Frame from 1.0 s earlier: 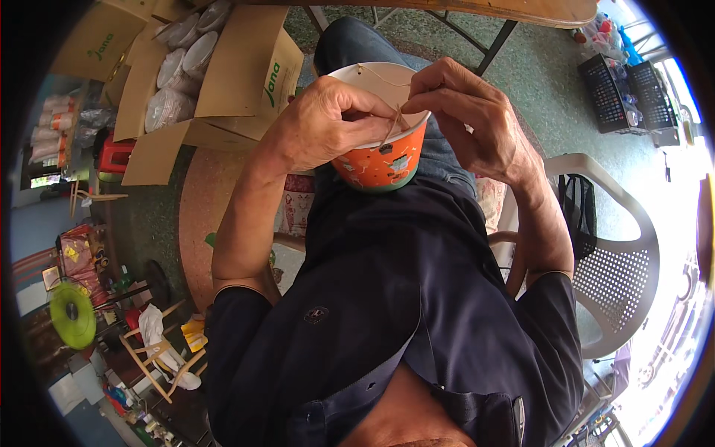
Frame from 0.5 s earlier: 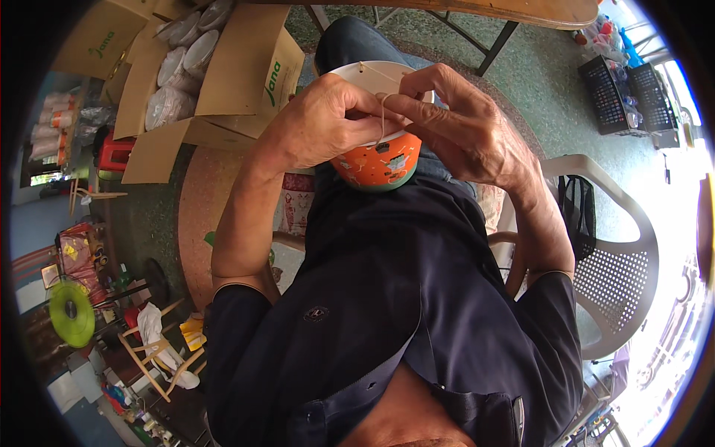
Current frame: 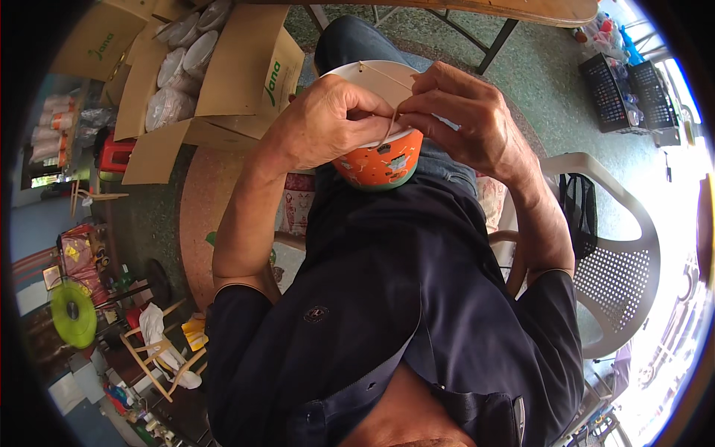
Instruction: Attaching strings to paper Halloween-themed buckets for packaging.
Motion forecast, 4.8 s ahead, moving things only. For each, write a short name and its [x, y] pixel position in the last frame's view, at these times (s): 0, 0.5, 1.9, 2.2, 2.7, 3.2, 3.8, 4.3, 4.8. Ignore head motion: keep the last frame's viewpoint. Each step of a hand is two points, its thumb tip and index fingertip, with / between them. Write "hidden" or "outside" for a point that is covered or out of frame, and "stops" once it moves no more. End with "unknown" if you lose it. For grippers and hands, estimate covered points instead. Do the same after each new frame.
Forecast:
thin beige string: [395, 114] [399, 115] [397, 109] [394, 104] [394, 104] [398, 108] [385, 123] stops
left hand: [390, 125]/[392, 127] [368, 102]/[377, 111] [387, 115]/[383, 116] [391, 108]/[389, 110] [391, 102]/[385, 103] [392, 109]/[391, 106] [376, 130]/[378, 129] [374, 110]/[367, 103] [378, 121]/[381, 111]
right hand: [414, 122]/[410, 106] [414, 125]/[417, 113] [416, 100]/[401, 103] [405, 113]/[396, 105] [411, 113]/[409, 112] [413, 112]/[414, 113] [404, 125]/[404, 119] [397, 131]/[396, 126] [397, 125]/[392, 123]

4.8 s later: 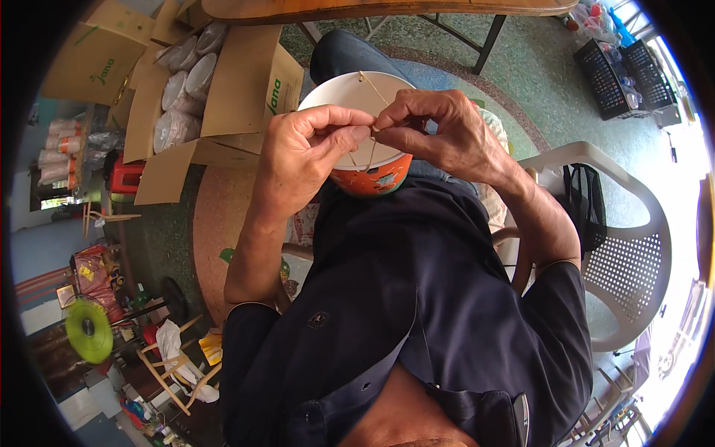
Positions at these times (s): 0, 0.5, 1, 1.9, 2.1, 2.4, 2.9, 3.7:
thin beige string: [373, 129] [373, 129] [374, 126] [370, 124] [370, 124] [374, 122] [387, 128] [394, 118]
left hand: [367, 130]/[370, 120] [371, 133]/[366, 126] [366, 126]/[364, 122] [356, 117]/[345, 99] [359, 116]/[346, 97] [365, 113]/[348, 98] [365, 134]/[359, 113] [382, 134]/[379, 135]
right hand: [385, 131]/[381, 130] [387, 133]/[383, 127] [389, 131]/[389, 128] [387, 142]/[388, 121] [385, 135]/[387, 117] [390, 129]/[388, 112] [404, 124]/[402, 116] [411, 112]/[409, 103]

